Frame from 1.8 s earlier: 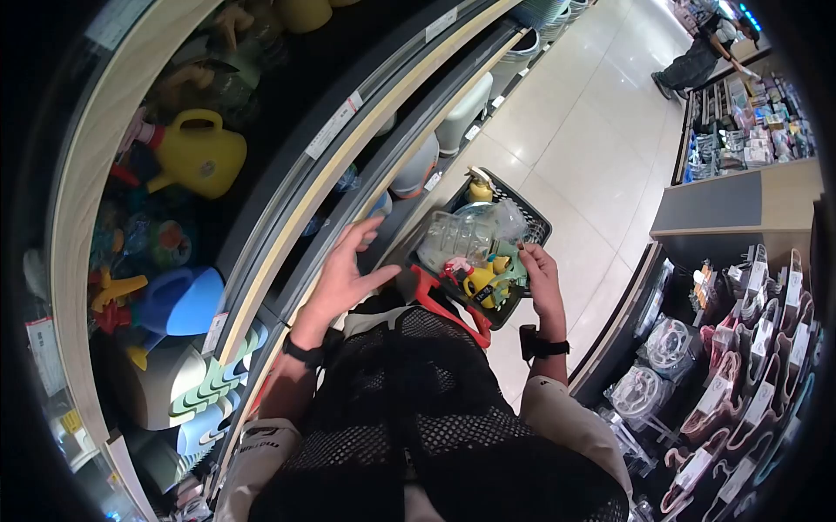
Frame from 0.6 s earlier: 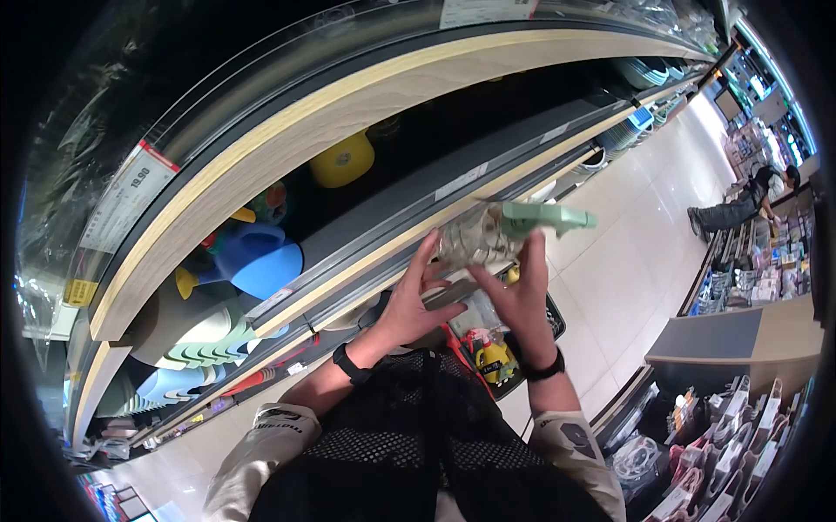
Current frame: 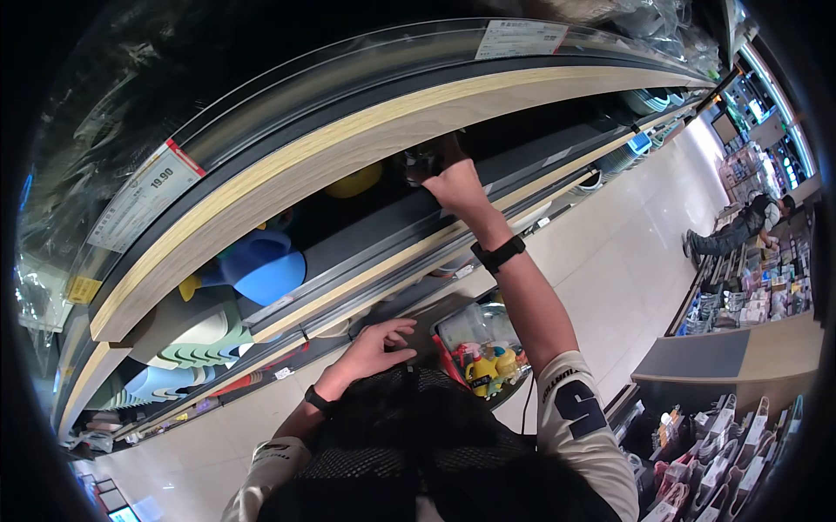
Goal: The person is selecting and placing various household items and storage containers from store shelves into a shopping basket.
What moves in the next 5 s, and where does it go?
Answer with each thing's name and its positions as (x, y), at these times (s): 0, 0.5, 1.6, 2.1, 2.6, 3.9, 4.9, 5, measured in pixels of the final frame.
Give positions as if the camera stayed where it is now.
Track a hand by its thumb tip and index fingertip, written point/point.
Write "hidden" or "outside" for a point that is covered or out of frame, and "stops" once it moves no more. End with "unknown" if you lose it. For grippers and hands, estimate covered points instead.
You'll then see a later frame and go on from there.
clear spray bottle with green trigger: (422, 162) (416, 142) stops
clear spray bottle with green trigger and tag: hidden hidden (498, 386) (488, 379) (492, 375) (493, 315) (456, 132) (448, 131)
left hand: (412, 354)/(415, 322) (414, 365)/(419, 335) (450, 394)/(465, 373) (454, 395)/(466, 372) (452, 393)/(466, 370) (476, 353)/(476, 299) (422, 351)/(418, 298) (421, 351)/(416, 299)
right hand: (411, 172)/(429, 124) (419, 176)/(437, 140) (489, 394)/(502, 388) (483, 375)/(490, 372) (482, 380)/(499, 374) (484, 358)/(513, 311) (443, 132)/(467, 101) (436, 136)/(462, 104)

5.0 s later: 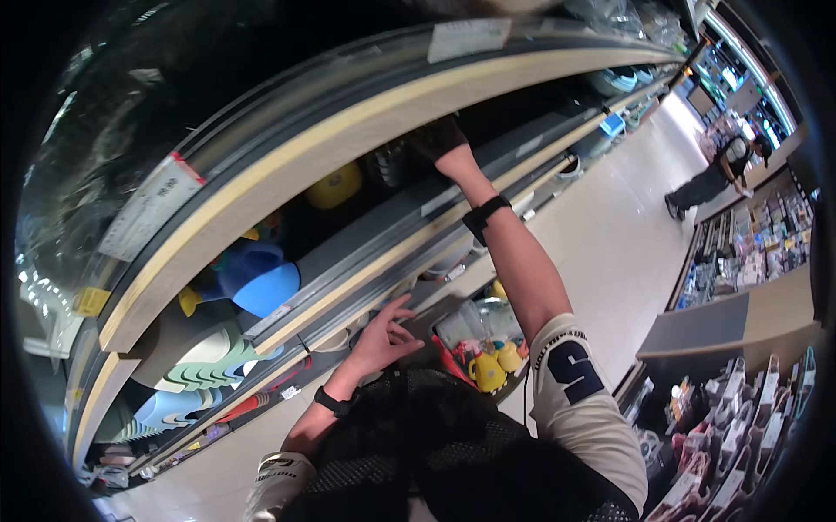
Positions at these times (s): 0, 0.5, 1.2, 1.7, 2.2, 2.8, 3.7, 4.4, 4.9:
yellow watering can with pink and red sprayer: (487, 372) (487, 372) (487, 372) (488, 374) (496, 367) (523, 352) (403, 259) (340, 220) (330, 222)
left hand: (420, 349)/(410, 300) (431, 364)/(436, 333) (456, 391)/(476, 375) (460, 392)/(474, 376) (463, 390)/(475, 376) (472, 379)/(477, 345) (410, 311)/(391, 267) (338, 263)/(304, 236) (336, 262)/(300, 237)
right hand: (414, 145)/(435, 113) (532, 228)/(534, 218) (470, 367)/(473, 361) (462, 371)/(460, 366) (492, 373)/(490, 373) (535, 349)/(545, 335) (430, 231)/(419, 216) (359, 181)/(345, 171) (348, 208)/(334, 186)

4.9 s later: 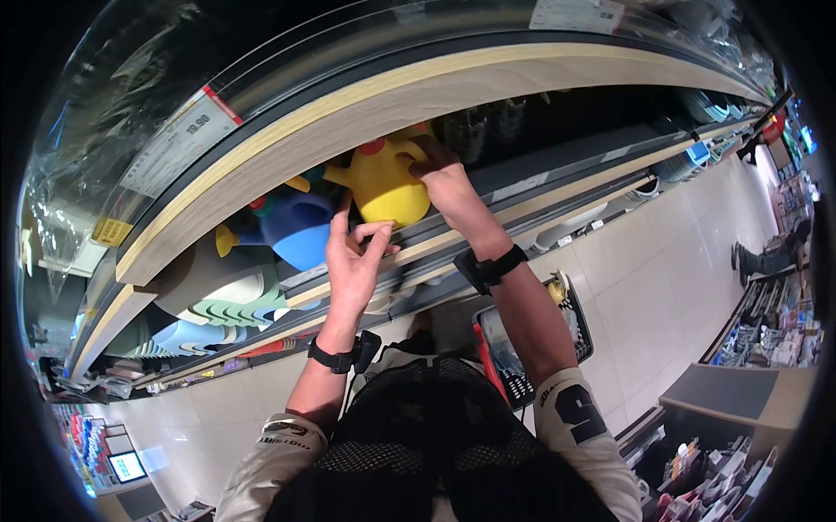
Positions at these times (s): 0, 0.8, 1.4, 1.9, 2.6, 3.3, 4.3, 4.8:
clear spray bottle with orange trigger: hidden (565, 359) (552, 366) (547, 366) (591, 362) (607, 189) (511, 149) (507, 140)
left hand: (387, 227)/(353, 193) (483, 316)/(491, 301) (520, 385)/(513, 373) (514, 384)/(508, 372) (514, 383)/(506, 371) (499, 385)/(495, 365) (489, 369)/(491, 366) (489, 373)/(495, 367)
right hand: (411, 171)/(399, 145) (570, 360)/(570, 357) (558, 370)/(559, 370) (561, 353)/(558, 351) (584, 368)/(588, 366) (647, 209)/(647, 184) (516, 107)/(524, 95) (602, 217)/(603, 212)

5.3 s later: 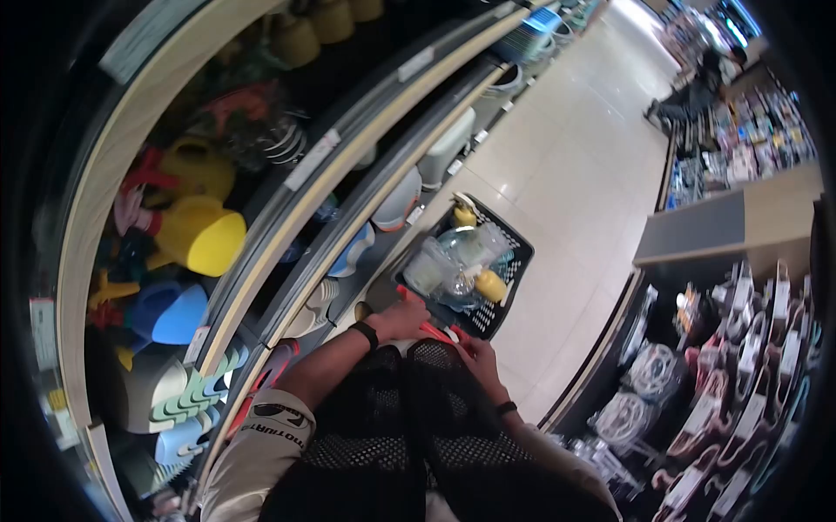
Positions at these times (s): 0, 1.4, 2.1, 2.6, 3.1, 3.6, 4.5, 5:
clear lidded plastic container: (427, 268) (427, 268) (427, 268) (473, 210) (477, 207) (492, 198) (484, 180) (484, 180)
black shopping basket with red handle: (464, 268) (501, 205) (532, 170) (531, 163) (526, 161) (528, 158) (553, 142) (553, 142)
left hand: (427, 336)/(420, 322) (485, 269)/(465, 255) (510, 242)/(489, 229) (517, 234)/(499, 221) (518, 230)/(500, 219) (522, 215)/(509, 205) (472, 130)/(455, 137) (487, 143)/(479, 146)
right hand: (456, 345)/(459, 343) (486, 277)/(494, 282) (506, 208)/(509, 207) (497, 198)/(503, 190) (495, 194)/(502, 185) (516, 181)/(527, 182) (531, 170)/(542, 168) (527, 158)/(531, 147)

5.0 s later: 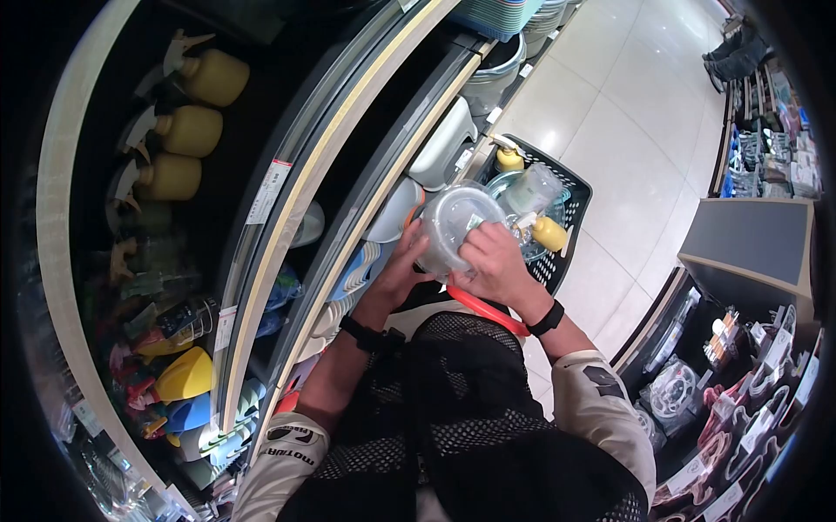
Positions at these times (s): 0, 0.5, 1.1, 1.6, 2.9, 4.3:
clear lidded plastic container: (458, 228) (435, 228) (347, 182) (333, 175) (345, 161) (345, 160)
left hand: (419, 233)/(424, 219) (409, 246)/(428, 230) (297, 191)/(320, 178) (298, 183)/(306, 176) (353, 189)/(337, 165) (423, 242)/(422, 216)
right hand: (464, 268)/(466, 257) (430, 277)/(419, 267) (451, 248)/(454, 233) (491, 265)/(495, 256) (521, 242)/(529, 231) (556, 241)/(565, 239)

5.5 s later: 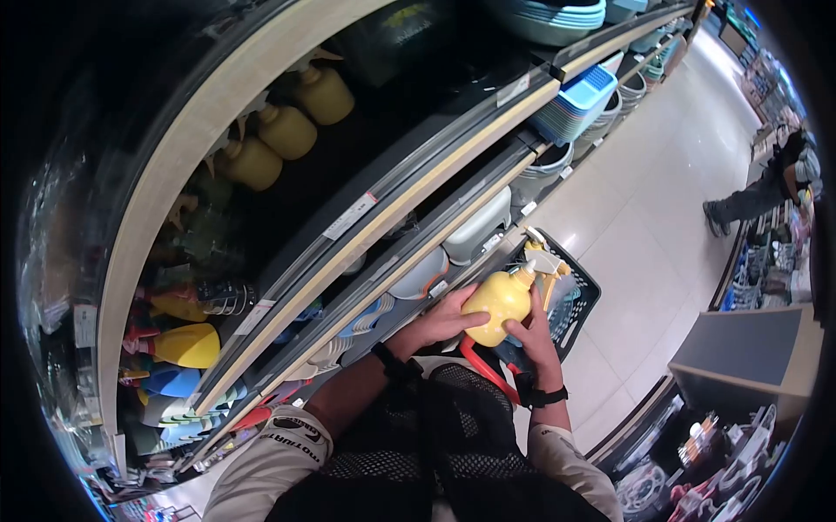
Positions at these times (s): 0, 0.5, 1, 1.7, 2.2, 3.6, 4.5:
pale yellow spray bottle: (502, 304) (470, 244) (350, 123) (331, 120) (338, 115) stops
black shopping basket with red handle: (546, 300) (546, 300) (546, 300) (546, 300) (546, 300) (529, 303) (528, 304)
left hand: (491, 319)/(493, 290) (418, 253)/(449, 249) (428, 309)/(436, 284) (406, 303)/(410, 279) (463, 353)/(470, 323) (466, 367)/(484, 349) (467, 368)/(483, 350)
right hand: (504, 323)/(520, 278) (449, 304)/(473, 226) (328, 145)/(340, 83) (328, 144)/(336, 90) (555, 282)/(556, 284) (565, 291)/(568, 289) (558, 285)/(558, 289)

